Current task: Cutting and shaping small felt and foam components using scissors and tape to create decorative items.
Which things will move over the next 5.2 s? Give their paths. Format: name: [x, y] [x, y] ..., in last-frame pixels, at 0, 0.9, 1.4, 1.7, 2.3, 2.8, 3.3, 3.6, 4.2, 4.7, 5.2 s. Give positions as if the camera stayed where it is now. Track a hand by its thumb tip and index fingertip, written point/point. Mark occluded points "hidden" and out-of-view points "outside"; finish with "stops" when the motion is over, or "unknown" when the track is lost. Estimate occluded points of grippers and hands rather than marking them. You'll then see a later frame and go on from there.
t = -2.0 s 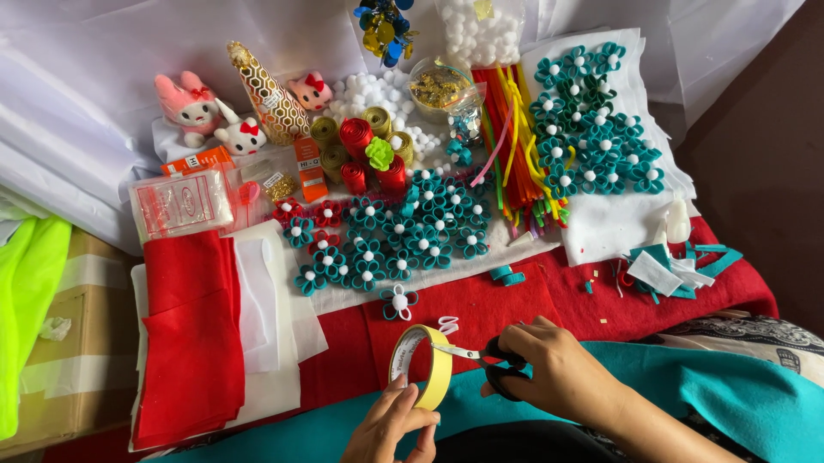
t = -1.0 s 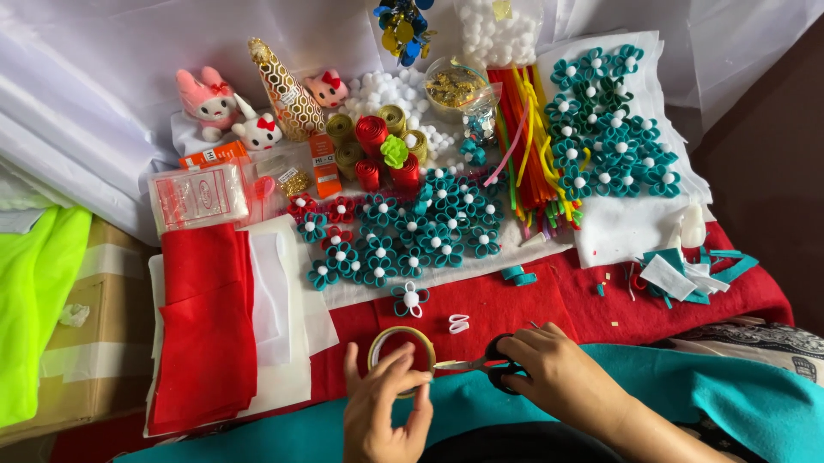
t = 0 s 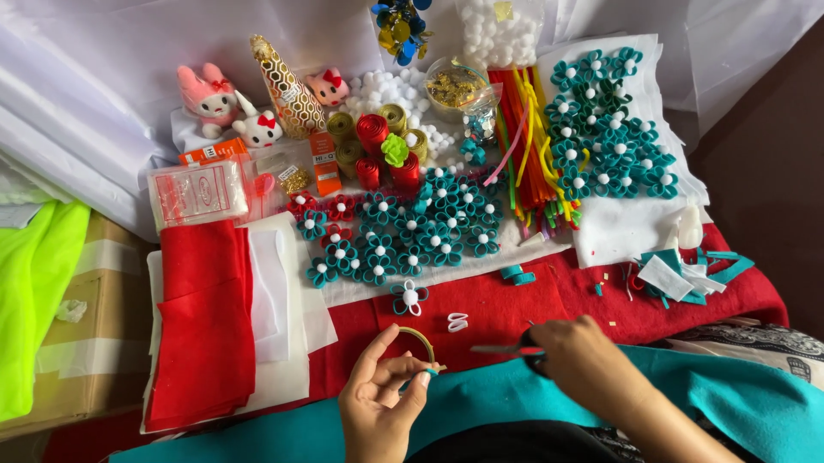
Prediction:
black-handled scissors: [518, 350] [550, 319] stops
teal felt loop: [427, 374] [459, 382] [460, 385] [464, 380] [465, 386] [471, 410] [468, 409] [472, 419] [468, 383] [477, 375] [478, 377]
small strip of tape: [438, 368] hidden hidden hidden hidden [480, 383] [474, 377] [483, 379] hidden hidden hidden
left hand: [427, 376]/[396, 326] [453, 380]/[448, 335] [459, 381]/[438, 333] [460, 386]/[420, 327] [463, 390]/[429, 337] [476, 411]/[469, 383] [470, 411]/[473, 363] [471, 426]/[444, 319] [469, 393]/[433, 320] [475, 386]/[432, 325] [477, 387]/[436, 326]
right hand: [548, 360]/[544, 358] [493, 388]/[482, 356] [492, 369]/[496, 366] [482, 383]/[478, 373] [485, 379]/[484, 370] [479, 383]/[510, 390] [474, 377]/[492, 380] [498, 365]/[487, 354] [500, 360]/[503, 364] [488, 380]/[495, 377] [487, 378]/[494, 374]

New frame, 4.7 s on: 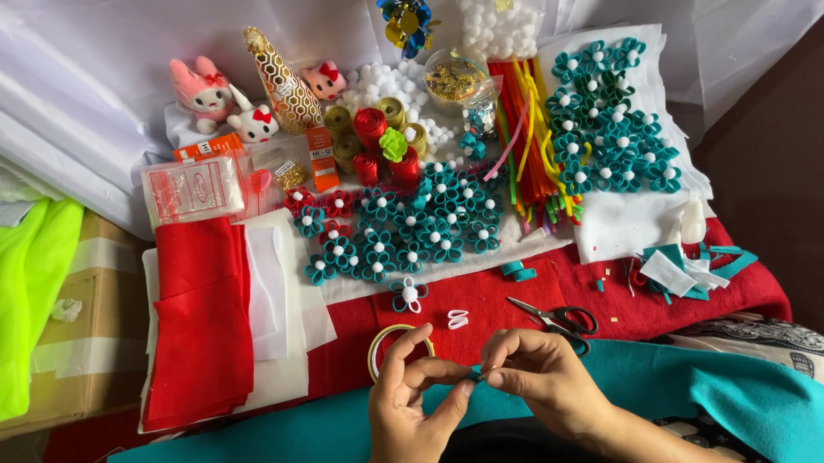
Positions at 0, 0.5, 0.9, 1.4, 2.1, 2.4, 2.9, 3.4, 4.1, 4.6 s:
black-handled scissors: [551, 318] [551, 318] [551, 318] [550, 315] [539, 376] [513, 392] [504, 377] [540, 376] [535, 373] [522, 360]
teal felt loop: [476, 374] [478, 376] [477, 376] [470, 375] [465, 361] [470, 365] [470, 367] [480, 368] [480, 368] [482, 377]
small strip of tape: hidden hidden hidden [477, 372] [474, 355] [481, 361] [475, 366] hidden hidden hidden
left hand: [474, 385]/[431, 324] [477, 386]/[435, 325] [481, 385]/[442, 326] [470, 380]/[437, 325] [466, 366]/[441, 329] [474, 372]/[449, 334] [475, 373]/[449, 331] [483, 378]/[443, 326] [478, 372]/[450, 330] [486, 382]/[452, 332]
right hand: [488, 379]/[494, 376] [487, 377]/[494, 373] [490, 379]/[495, 376] [533, 317]/[532, 314] [560, 421]/[536, 393] [524, 433]/[517, 420] [513, 418]/[511, 401] [501, 380]/[524, 366] [500, 374]/[522, 362] [491, 378]/[504, 358]

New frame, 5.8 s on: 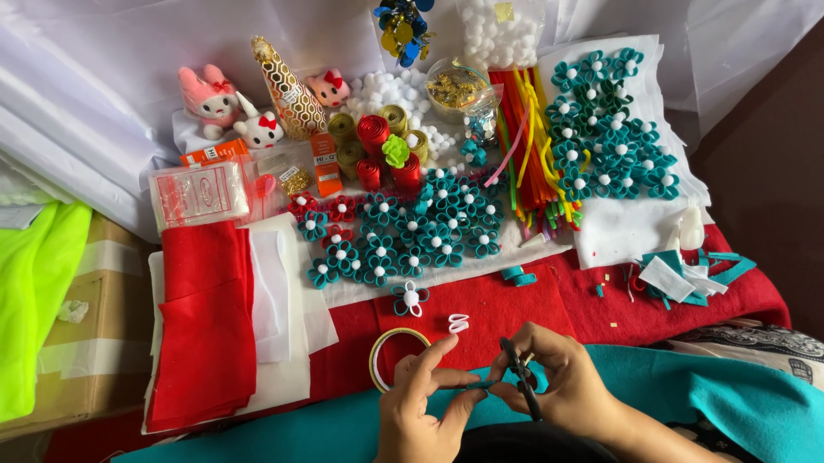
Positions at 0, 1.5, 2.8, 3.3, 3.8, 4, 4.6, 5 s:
black-handled scissors: [521, 377] [571, 300] stops
teal felt loop: [482, 385] [461, 346] [458, 332] stops
teal felt loop: [525, 279] [525, 279] [525, 279] [522, 279] [472, 341] [461, 344] stops
left hand: [486, 390]/[455, 335] [459, 357]/[446, 360] [449, 338]/[447, 346] [440, 349]/[437, 347] [454, 362]/[437, 350] [456, 357]/[441, 360] [455, 348]/[446, 354] [464, 352]/[452, 337]
right hand: [491, 391]/[509, 369] [530, 339]/[530, 323] [470, 334]/[469, 327] [530, 284]/[530, 274] [482, 342]/[479, 336] [471, 344]/[466, 342] [471, 349]/[483, 333] [473, 350]/[473, 343]

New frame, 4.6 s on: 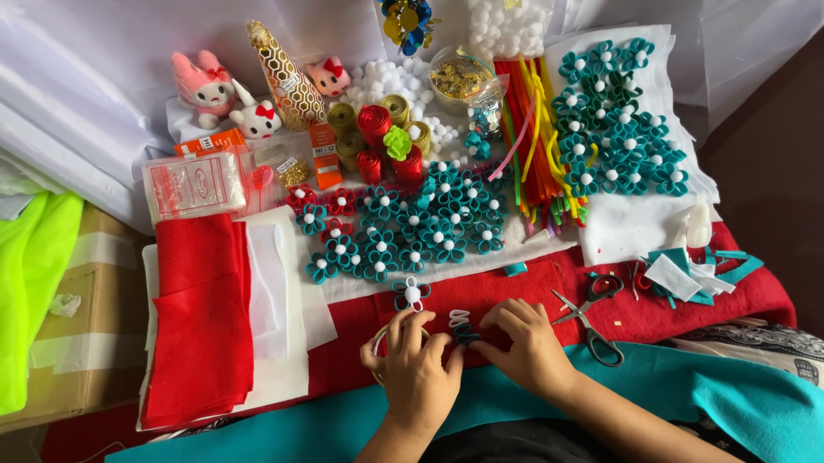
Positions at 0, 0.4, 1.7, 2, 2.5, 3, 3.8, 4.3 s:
black-handled scissors: [586, 315] [586, 315] [559, 378] [561, 359] [540, 384] [542, 384] [553, 364] [597, 328]
teal felt loop: [467, 338] [467, 345] [500, 343] [512, 356] [512, 353] [515, 352] [517, 340] [486, 353]
left hand: [458, 345]/[448, 351] [467, 350]/[455, 335] [498, 348]/[500, 351] [509, 360]/[511, 354] [512, 356]/[515, 356] [515, 353]/[517, 355] [518, 344]/[518, 339] [486, 359]/[489, 350]
right hand: [473, 346]/[486, 330] [476, 347]/[476, 340] [544, 408]/[540, 386] [534, 393]/[543, 367] [531, 412]/[534, 403] [530, 413]/[542, 401] [529, 388]/[567, 383] [596, 377]/[614, 298]

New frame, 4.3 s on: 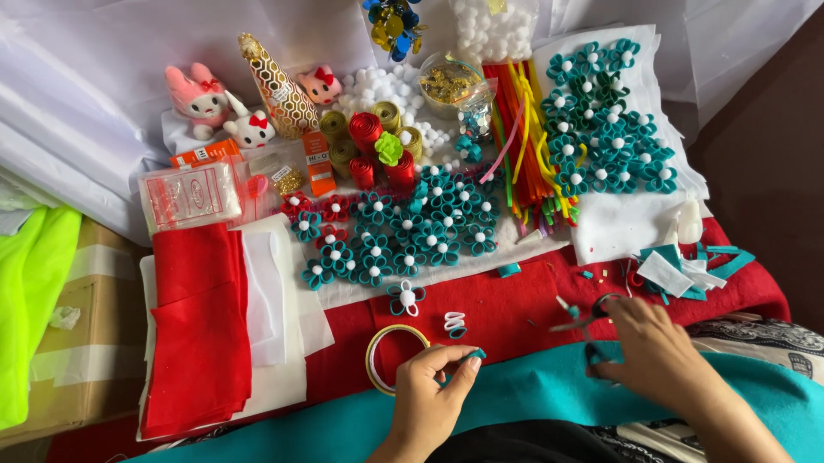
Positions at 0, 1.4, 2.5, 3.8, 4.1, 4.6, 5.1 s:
black-handled scissors: [588, 327] [568, 329] stops
teal felt loop: [478, 354] [461, 357] [461, 341] stops
left hand: [478, 360]/[481, 351] [458, 347]/[460, 356] [444, 348]/[453, 354] [448, 345]/[440, 329] stops
right hand: [591, 375]/[606, 297] [467, 365]/[465, 350] [472, 349]/[470, 331] [466, 339]/[474, 330] stops

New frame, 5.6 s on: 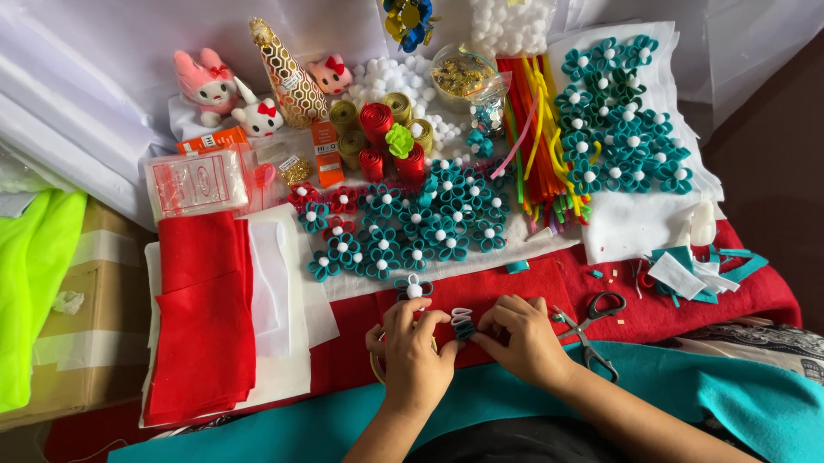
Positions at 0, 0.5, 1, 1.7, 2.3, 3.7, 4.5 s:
black-handled scissors: [583, 333] [583, 333] [583, 333] [602, 331] [613, 330] [553, 388] [559, 384]
teal felt loop: [516, 266] [516, 266] [516, 266] [480, 349] [478, 333] [515, 350] [519, 352]
left hand: [452, 344]/[447, 327] [456, 348]/[449, 326] [459, 351]/[450, 324] [488, 356]/[489, 359] [479, 346]/[486, 334] [519, 357]/[517, 367] [521, 350]/[521, 360]
right hand: [473, 338]/[483, 331] [475, 348]/[483, 332] [526, 270]/[528, 257] [532, 359]/[542, 320] [623, 352]/[627, 320] [553, 417]/[548, 414] [549, 409]/[567, 411]

